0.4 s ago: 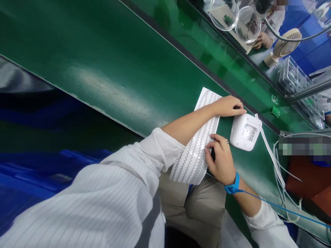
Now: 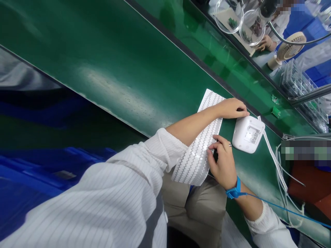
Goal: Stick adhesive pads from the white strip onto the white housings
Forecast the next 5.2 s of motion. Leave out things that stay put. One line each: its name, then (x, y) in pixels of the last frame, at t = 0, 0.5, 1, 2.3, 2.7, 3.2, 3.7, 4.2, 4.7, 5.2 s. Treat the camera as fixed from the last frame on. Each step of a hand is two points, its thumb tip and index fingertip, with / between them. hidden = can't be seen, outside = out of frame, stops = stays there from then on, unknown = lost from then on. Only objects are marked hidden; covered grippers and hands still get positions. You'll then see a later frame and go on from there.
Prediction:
right hand: (210, 151)/(208, 149) (210, 151)/(208, 148) (209, 151)/(208, 150) (250, 153)/(251, 154) (248, 155)/(249, 155) (248, 154)/(249, 154) (249, 153)/(250, 154) (248, 153)/(249, 152) (252, 151)/(254, 155) (250, 150)/(251, 154)

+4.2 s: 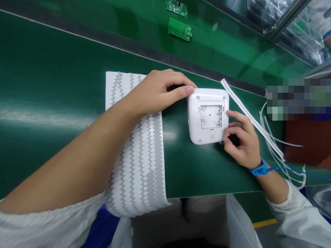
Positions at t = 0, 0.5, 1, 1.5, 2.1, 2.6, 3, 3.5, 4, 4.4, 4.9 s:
white plastic housing: (208, 116) (209, 116) (208, 117) (208, 117) (209, 116) (189, 85) (153, 48) (178, 29) (127, 31) (122, 40) (118, 43)
left hand: (196, 89)/(197, 92) (196, 88)/(197, 93) (199, 91)/(197, 98) (198, 91)/(195, 98) (201, 101)/(205, 96) (176, 55)/(182, 52) (125, 35)/(156, 38) (108, 37)/(139, 27) (98, 23)/(140, 32) (73, 16)/(124, 25) (76, 29)/(118, 27)
right hand: (225, 139)/(223, 140) (226, 136)/(230, 141) (223, 136)/(227, 141) (218, 137)/(220, 108) (221, 111)/(220, 103) (200, 80)/(205, 72) (118, 64)/(155, 35) (165, 35)/(188, 34) (121, 64)/(128, 18) (149, 82)/(126, 42) (145, 85)/(111, 42)

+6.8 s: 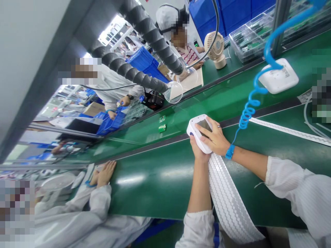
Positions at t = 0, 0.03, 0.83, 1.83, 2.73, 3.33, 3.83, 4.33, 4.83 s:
white plastic housing: (201, 133) (200, 133) (186, 131) (195, 107) (189, 106) (182, 107) stops
white plastic housing: (279, 76) (279, 76) (279, 76) (279, 76) (279, 76) (230, 94) (241, 146) (246, 147) (246, 147)
left hand: (190, 132)/(200, 122) (190, 132)/(199, 122) (174, 140)/(192, 128) (199, 132)/(205, 126) (200, 131)/(203, 126) (201, 129)/(207, 127) (206, 124)/(210, 120) (205, 121)/(211, 121) (209, 121)/(219, 123)
right hand: (199, 138)/(195, 126) (199, 138)/(195, 127) (199, 141)/(191, 130) (202, 118)/(204, 112) (192, 109)/(193, 103) (220, 102)/(230, 80) (241, 153)/(239, 125) (242, 196)/(242, 198) (241, 192)/(240, 195)

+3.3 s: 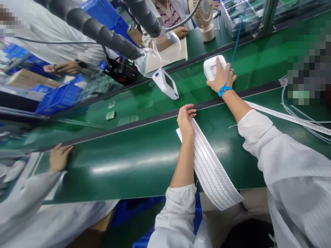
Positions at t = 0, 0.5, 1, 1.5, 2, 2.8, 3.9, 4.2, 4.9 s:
white plastic housing: (216, 70) (224, 122) (228, 125) stops
left hand: (183, 108)/(190, 107) (189, 103)/(194, 100) (188, 101)/(195, 102) (192, 100)/(203, 103) (188, 100)/(204, 103) (193, 98)/(202, 103) (192, 100)/(205, 105) (191, 100)/(206, 105) (210, 108)/(217, 111)
right hand: (206, 83)/(217, 59) (223, 134)/(223, 106) (221, 171)/(221, 172) (221, 167)/(220, 170) (221, 168)/(220, 170) (221, 168)/(218, 170) (221, 167)/(219, 169) (220, 166)/(219, 169) (221, 168)/(220, 171)

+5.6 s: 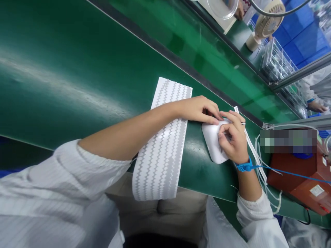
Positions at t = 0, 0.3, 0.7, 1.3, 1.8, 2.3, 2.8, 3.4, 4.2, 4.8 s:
left hand: (218, 125)/(221, 124) (218, 124)/(220, 125) (218, 124)/(219, 125) (216, 122)/(219, 125) stops
right hand: (220, 134)/(219, 135) (220, 133)/(219, 134) (220, 132)/(220, 133) (220, 131)/(219, 133) (191, 158)/(180, 159) (176, 159)/(169, 159) (176, 157)/(170, 159) (177, 160)/(171, 160) (175, 158)/(175, 156) (187, 149)/(192, 149)

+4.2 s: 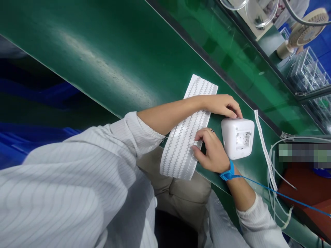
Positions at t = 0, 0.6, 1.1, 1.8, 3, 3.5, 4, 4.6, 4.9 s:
right hand: (195, 145)/(195, 143) (208, 138)/(212, 140) (252, 126)/(252, 126) (248, 131)/(248, 131) (253, 131)/(250, 130) (251, 130)/(248, 129) (250, 130)/(248, 129) (253, 127)/(253, 124) (247, 127)/(250, 117)

